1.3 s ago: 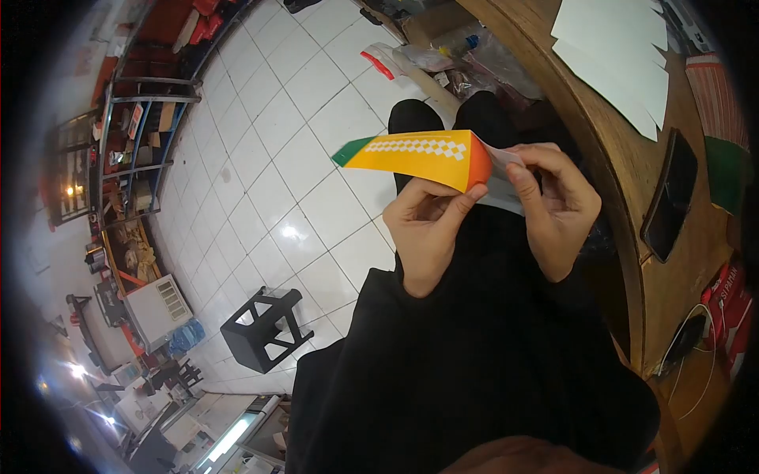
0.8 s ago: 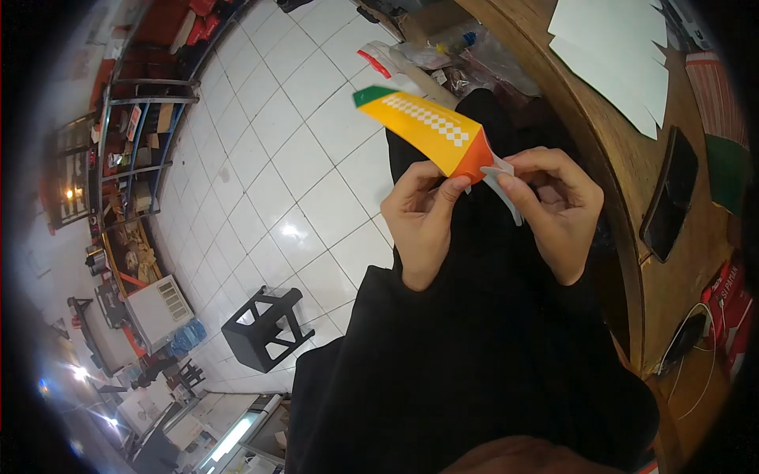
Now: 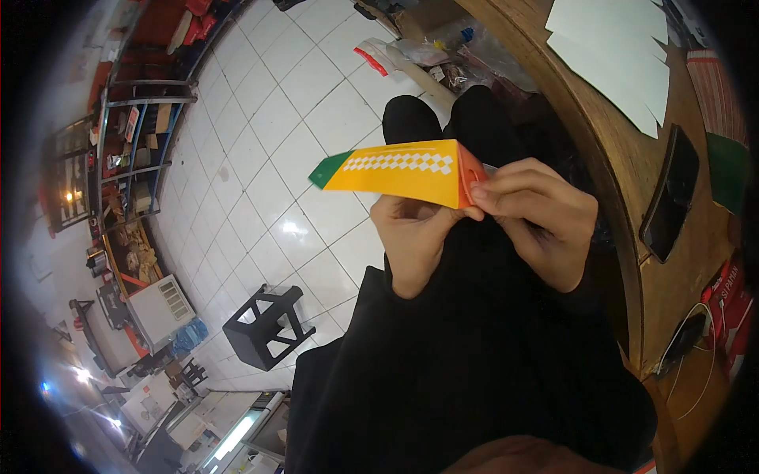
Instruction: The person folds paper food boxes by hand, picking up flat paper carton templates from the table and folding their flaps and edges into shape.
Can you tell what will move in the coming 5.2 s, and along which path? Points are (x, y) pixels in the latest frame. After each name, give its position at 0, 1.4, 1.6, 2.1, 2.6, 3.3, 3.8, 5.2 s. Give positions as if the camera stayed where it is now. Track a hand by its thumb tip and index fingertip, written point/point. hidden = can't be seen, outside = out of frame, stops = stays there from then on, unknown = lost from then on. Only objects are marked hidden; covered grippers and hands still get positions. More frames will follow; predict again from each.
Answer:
orange, yellow and green paper food carton: (433, 173) (446, 105) (449, 109) (427, 154) (419, 125) (365, 119) (422, 81) (336, 137)
left hand: (478, 205)/(454, 164) (503, 171)/(496, 132) (490, 172)/(485, 160) (456, 155)/(448, 141) (476, 165)/(460, 145) (409, 143)/(395, 123) (452, 163)/(449, 159) (470, 187)/(444, 162)
right hand: (486, 211)/(479, 194) (530, 128)/(523, 128) (534, 128)/(529, 125) (507, 154)/(503, 140) (490, 154)/(491, 143) (456, 184)/(445, 159) (510, 134)/(502, 119) (480, 172)/(480, 161)

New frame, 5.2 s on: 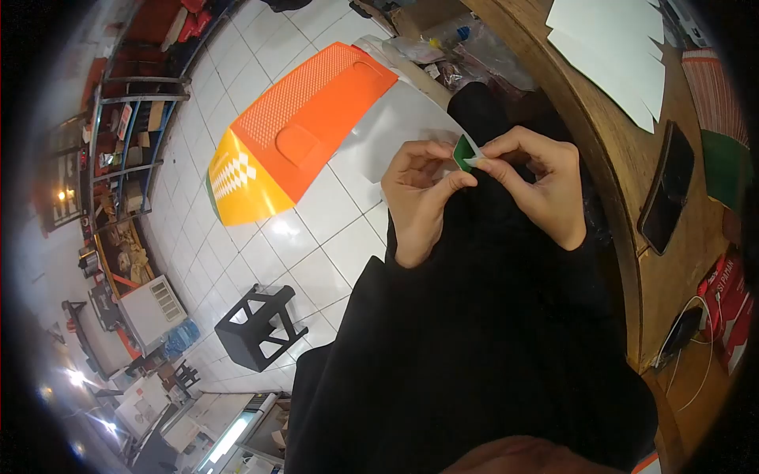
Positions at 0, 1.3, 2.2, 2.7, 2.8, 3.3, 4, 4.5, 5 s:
orange, yellow and green paper food carton: (338, 124) (469, 102) (465, 138) (453, 118) (453, 120) (510, 197) (498, 194) (469, 136) (458, 121)
left hand: (473, 177)/(447, 152) (449, 155)/(435, 125) (474, 147)/(465, 149) (477, 133)/(463, 141) (480, 137)/(462, 143) (488, 134)/(484, 130) (489, 136)/(480, 132) (465, 127)/(454, 114) (484, 136)/(481, 126)
right hand: (484, 161)/(485, 151) (487, 169)/(474, 150) (519, 148)/(523, 139) (510, 135)/(506, 129) (511, 138)/(510, 131) (507, 138)/(510, 126) (505, 133)/(512, 124) (507, 147)/(501, 139) (501, 141)/(503, 128)

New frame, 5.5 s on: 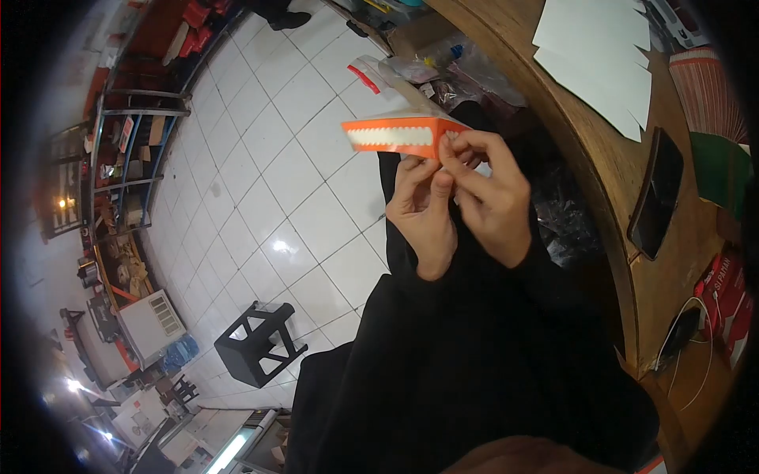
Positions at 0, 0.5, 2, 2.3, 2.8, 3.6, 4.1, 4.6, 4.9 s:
orange, yellow and green paper food carton: (409, 133) (393, 137) (404, 155) (408, 154) (411, 139) (400, 180) (396, 145) (390, 186) (428, 129)
left hand: (450, 173)/(440, 159) (361, 163)/(346, 154) (467, 158)/(460, 155) (464, 161)/(450, 143) (429, 149)/(424, 128) (447, 171)/(426, 156) (461, 161)/(460, 158) (455, 168)/(441, 152) (427, 156)/(422, 143)
right hand: (451, 177)/(439, 149) (477, 162)/(471, 123) (490, 162)/(495, 157) (481, 159)/(484, 149) (474, 156)/(449, 123) (488, 151)/(486, 141) (487, 152)/(477, 141) (472, 172)/(459, 157) (462, 206)/(449, 165)

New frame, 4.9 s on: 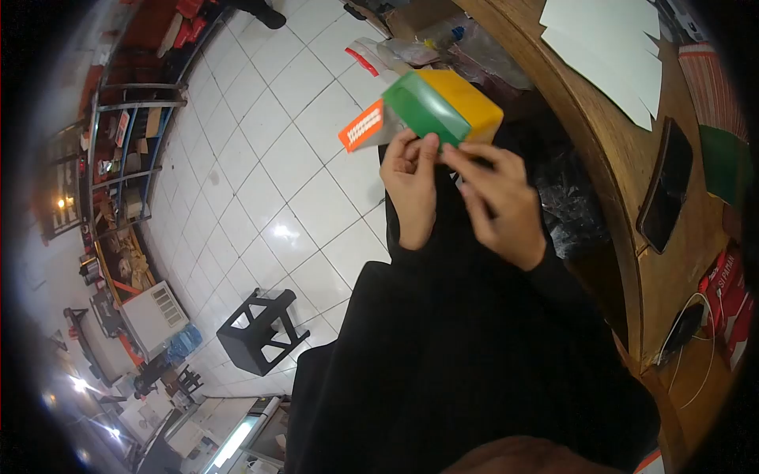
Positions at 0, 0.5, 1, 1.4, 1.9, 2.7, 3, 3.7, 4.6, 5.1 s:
orange, yellow and green paper food carton: (429, 110) (501, 191) (509, 204) (527, 156) (561, 197) hidden (735, 161) (726, 162) stops
orange, yellow and green paper food carton: (605, 46) (605, 46) (605, 46) (605, 46) (605, 46) (605, 46) (605, 46) (602, 43) (514, 168) (475, 169)
left hand: (428, 138)/(423, 125) (416, 170)/(408, 97) (491, 127)/(476, 137) (476, 145)/(457, 103) (508, 193)/(525, 183) (578, 173)/(591, 154) (558, 161)/(575, 157) (476, 147)/(494, 136) (487, 206)/(487, 209) (464, 178)/(446, 170)
right hand: (466, 193)/(452, 149) (558, 175)/(541, 79) (557, 112)/(551, 137) (553, 152)/(552, 137) (610, 297)/(566, 225) unknown

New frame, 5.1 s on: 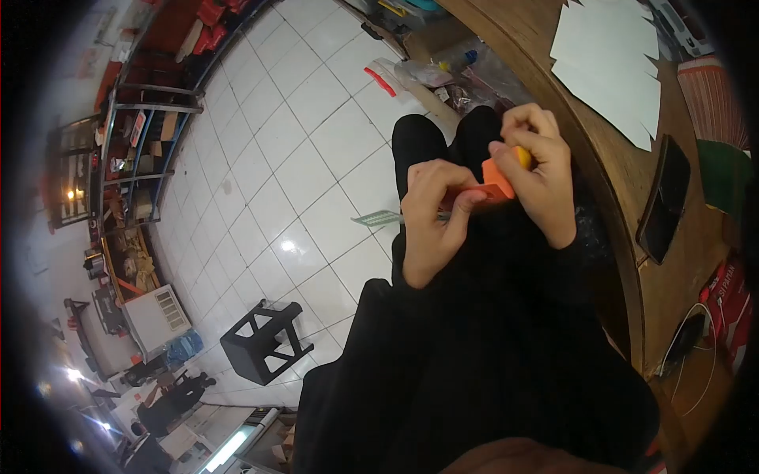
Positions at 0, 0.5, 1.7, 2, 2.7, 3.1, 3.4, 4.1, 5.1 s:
orange, yellow and green paper food carton: (489, 187) (477, 187) (471, 146) (476, 134) (471, 135) (460, 142) (460, 148) (438, 122) (485, 114)
left hand: (482, 192)/(466, 185) (497, 181)/(482, 172) (480, 176)/(469, 175) (481, 177)/(470, 167) (471, 171)/(462, 164) (474, 166)/(469, 153) (482, 172)/(481, 150) (491, 191)/(453, 140) (494, 175)/(489, 176)
right hand: (501, 143)/(512, 140) (494, 145)/(505, 148) (532, 161)/(536, 145) (548, 164)/(542, 152) (525, 162)/(512, 138) (511, 172)/(516, 159) (510, 176)/(512, 163) (492, 178)/(482, 130) (543, 148)/(550, 147)

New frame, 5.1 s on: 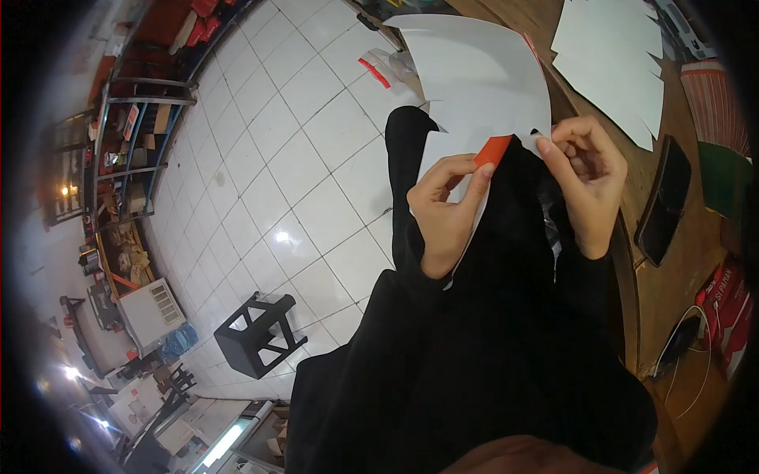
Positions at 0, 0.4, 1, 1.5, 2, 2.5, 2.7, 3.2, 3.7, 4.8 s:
orange, yellow and green paper food carton: (480, 107) (437, 126) (389, 115) (453, 94) (371, 145) (351, 195) (351, 201) (450, 140) (456, 143) (473, 122)
left hand: (489, 171)/(483, 171) (485, 168)/(475, 158) (421, 144)/(408, 131) (498, 213)/(494, 192) (461, 160)/(454, 161) (483, 174)/(470, 164) (483, 176)/(472, 162) (365, 169)/(402, 137) (451, 172)/(446, 160) (439, 182)/(432, 170)
right hand: (542, 144)/(549, 143) (513, 168)/(516, 154) (443, 240)/(455, 135) (524, 140)/(514, 114) (512, 155)/(512, 140) (506, 167)/(509, 156) (496, 170)/(499, 162) (491, 161)/(509, 134) (501, 176)/(490, 157) (509, 176)/(510, 171)

